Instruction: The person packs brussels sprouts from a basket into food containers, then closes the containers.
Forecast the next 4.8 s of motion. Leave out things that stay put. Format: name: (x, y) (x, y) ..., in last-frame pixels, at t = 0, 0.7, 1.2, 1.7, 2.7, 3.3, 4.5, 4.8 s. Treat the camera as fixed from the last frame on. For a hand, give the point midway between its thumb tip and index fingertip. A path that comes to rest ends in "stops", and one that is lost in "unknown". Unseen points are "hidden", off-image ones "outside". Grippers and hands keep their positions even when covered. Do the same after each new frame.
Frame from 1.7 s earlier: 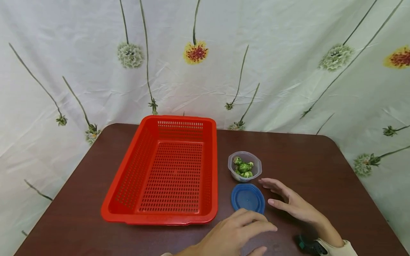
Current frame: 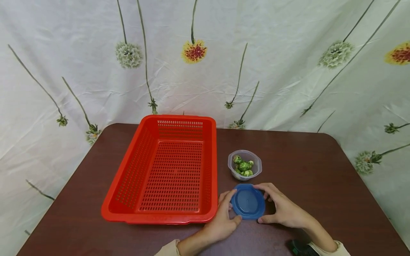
blue plastic container lid: (248, 202) (259, 214) (260, 207) (251, 183) (247, 159) (247, 163) stops
left hand: (233, 202) (240, 223) (240, 213) (229, 179) (232, 153) (229, 162) stops
right hand: (246, 201) (255, 205) (262, 194) (255, 174) (250, 152) (248, 157) stops

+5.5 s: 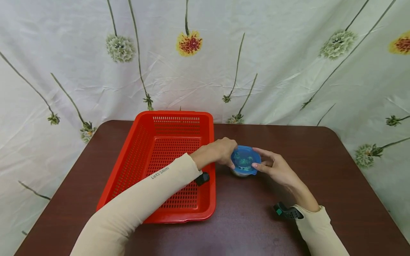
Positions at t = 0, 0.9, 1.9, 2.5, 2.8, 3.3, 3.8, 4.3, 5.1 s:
left hand: (228, 158) (226, 163) (227, 160) (225, 156) (227, 153) (233, 146) (225, 146) (229, 150) (226, 160)
right hand: (244, 156) (247, 155) (248, 154) (249, 155) (249, 155) (250, 152) (250, 151) (251, 152) (247, 157)

